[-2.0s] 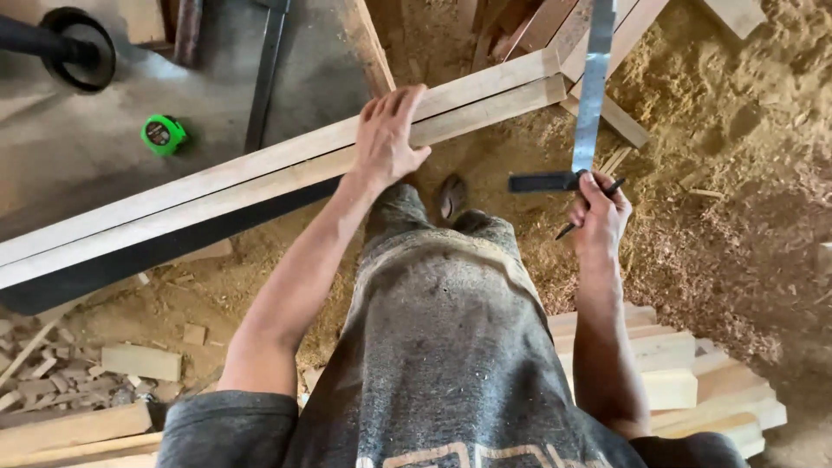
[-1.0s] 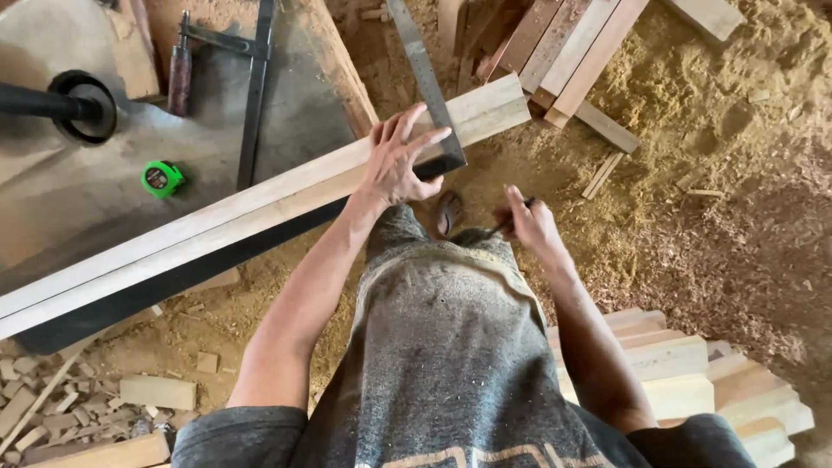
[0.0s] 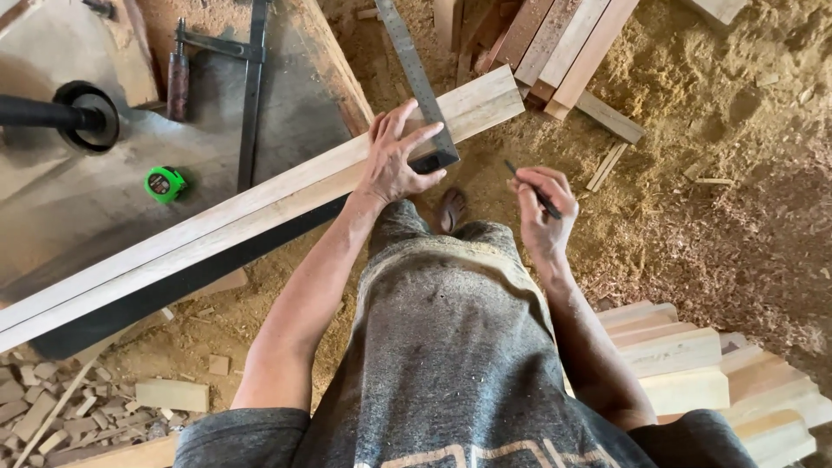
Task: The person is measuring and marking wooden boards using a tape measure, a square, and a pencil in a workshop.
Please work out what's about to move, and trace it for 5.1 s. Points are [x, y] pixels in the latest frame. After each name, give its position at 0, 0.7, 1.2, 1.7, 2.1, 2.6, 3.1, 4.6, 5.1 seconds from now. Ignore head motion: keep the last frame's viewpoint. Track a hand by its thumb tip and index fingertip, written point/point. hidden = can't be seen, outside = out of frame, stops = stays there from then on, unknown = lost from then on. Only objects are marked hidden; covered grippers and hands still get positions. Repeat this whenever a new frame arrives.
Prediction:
steel try square with black handle: [422, 91] [422, 90] [423, 96] [421, 94] [425, 97] [423, 90] [423, 88] [416, 148] [418, 148]
black pencil: [534, 191] [466, 120] [483, 123] [464, 122] [469, 150] [478, 122] [519, 202] [552, 162] [560, 152]
left hand: [443, 176]/[439, 129] [440, 174]/[437, 129] [438, 173]/[436, 127] [439, 172]/[436, 128] [438, 172]/[436, 128] [439, 173]/[437, 126] [439, 181]/[443, 130] [410, 161]/[412, 138] [411, 158]/[413, 139]
right hand: [522, 187]/[516, 177] [460, 120]/[451, 114] [478, 122]/[469, 115] [457, 125]/[447, 118] [457, 144]/[446, 139] [466, 128]/[460, 127] [512, 206]/[496, 202] [526, 156]/[521, 145] [524, 146]/[523, 139]

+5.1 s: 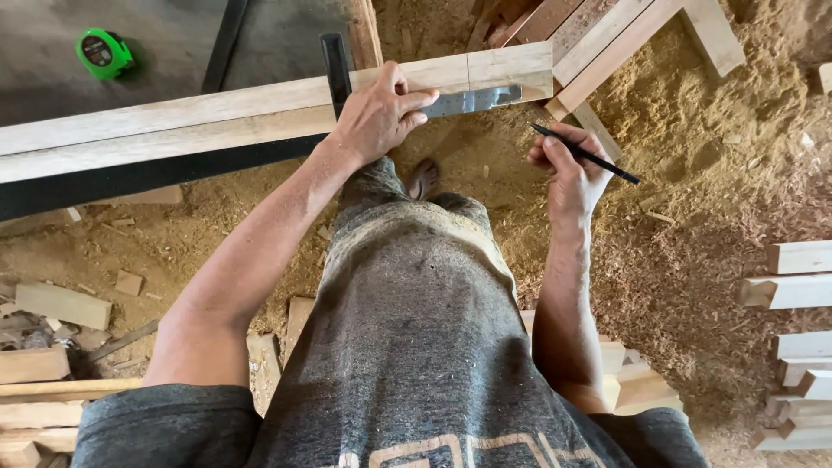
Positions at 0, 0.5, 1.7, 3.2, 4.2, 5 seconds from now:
steel try square with black handle: [435, 105] [437, 104] [446, 101] [450, 95] [455, 96] [467, 105]
black pencil: [585, 153] [584, 157] [571, 162] [580, 115] [621, 117] [580, 98]
left hand: [425, 114]/[434, 93] [425, 116]/[431, 92] [436, 107]/[444, 87] [431, 104]/[442, 84] [443, 107]/[449, 84] [429, 117]/[458, 95]
right hand: [551, 137]/[553, 128] [550, 140]/[551, 133] [539, 143]/[541, 139] [555, 91]/[559, 84] [585, 97]/[579, 86] [545, 96]/[550, 88]

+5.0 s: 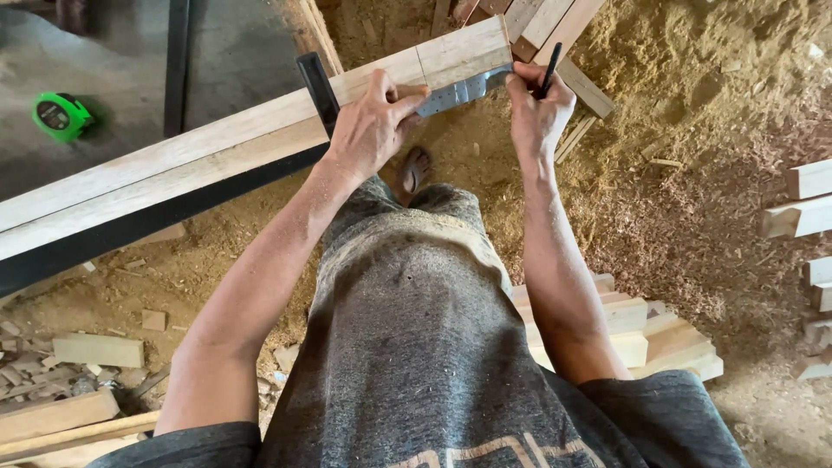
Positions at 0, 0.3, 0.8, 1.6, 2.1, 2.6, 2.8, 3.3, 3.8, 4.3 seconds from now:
steel try square with black handle: [433, 101] [434, 102] [475, 88] [466, 33] [462, 21] [462, 17] [463, 19] [465, 22] [389, 122] [22, 431]
black pencil: [550, 72] [547, 79] [535, 136] [547, 183] [536, 71] [549, 53] [540, 118] [540, 144] [322, 257] [113, 366]
left hand: [397, 122]/[421, 94] [406, 122]/[420, 87] [478, 56]/[443, 28] [469, 126]/[482, 76] [465, 124]/[477, 70] [464, 122]/[478, 71] [464, 123]/[479, 72] [466, 125]/[479, 74] [404, 222]/[401, 180] [50, 414]/[47, 394]
right hand: [513, 76]/[516, 67] [518, 77]/[519, 70] [490, 130]/[487, 129] [529, 163]/[511, 178] [519, 71]/[519, 52] [529, 50]/[518, 61] [523, 108]/[526, 119] [523, 147]/[524, 149] [413, 190]/[410, 183] [105, 376]/[118, 361]

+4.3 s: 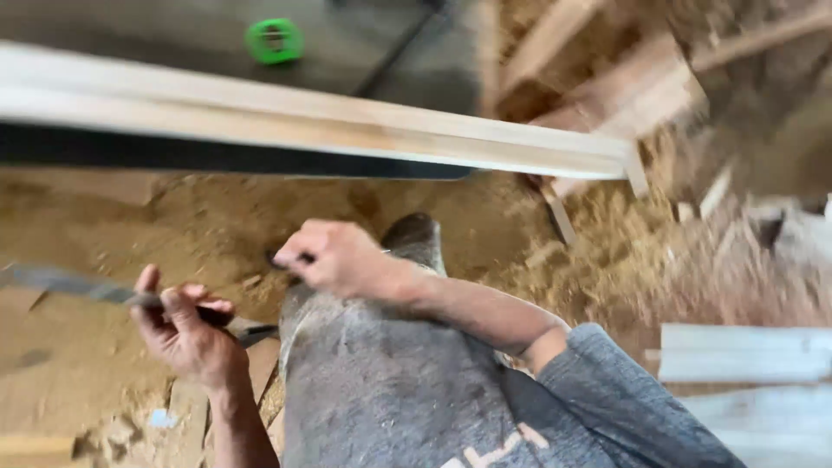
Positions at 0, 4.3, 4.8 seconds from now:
black pencil: [293, 259] outside outside
right hand: [289, 264]/[290, 257] outside outside

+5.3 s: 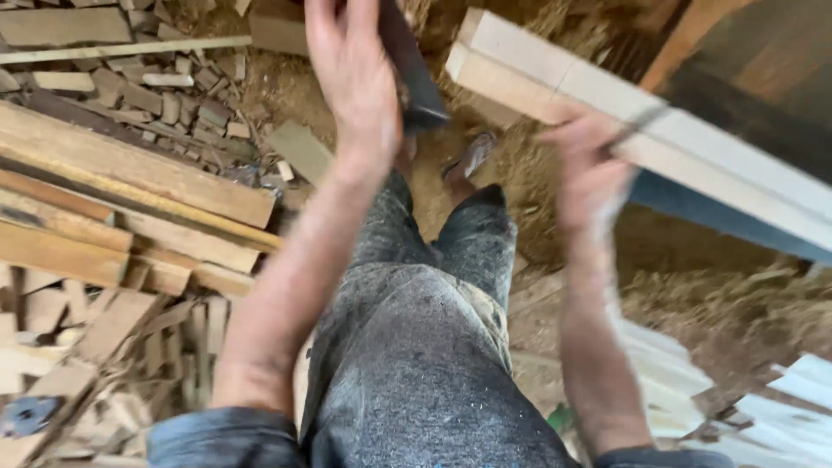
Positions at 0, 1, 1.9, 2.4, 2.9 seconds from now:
steel try square with black handle: hidden [512, 75] [496, 96] [494, 97] [486, 105]
black pencil: [630, 130] [640, 8] [610, 22] [611, 17] [674, 23]
right hand: [581, 136]/[585, 111] [612, 37]/[608, 25] [589, 44]/[583, 31] [591, 43]/[582, 30] [636, 16]/[613, 17]

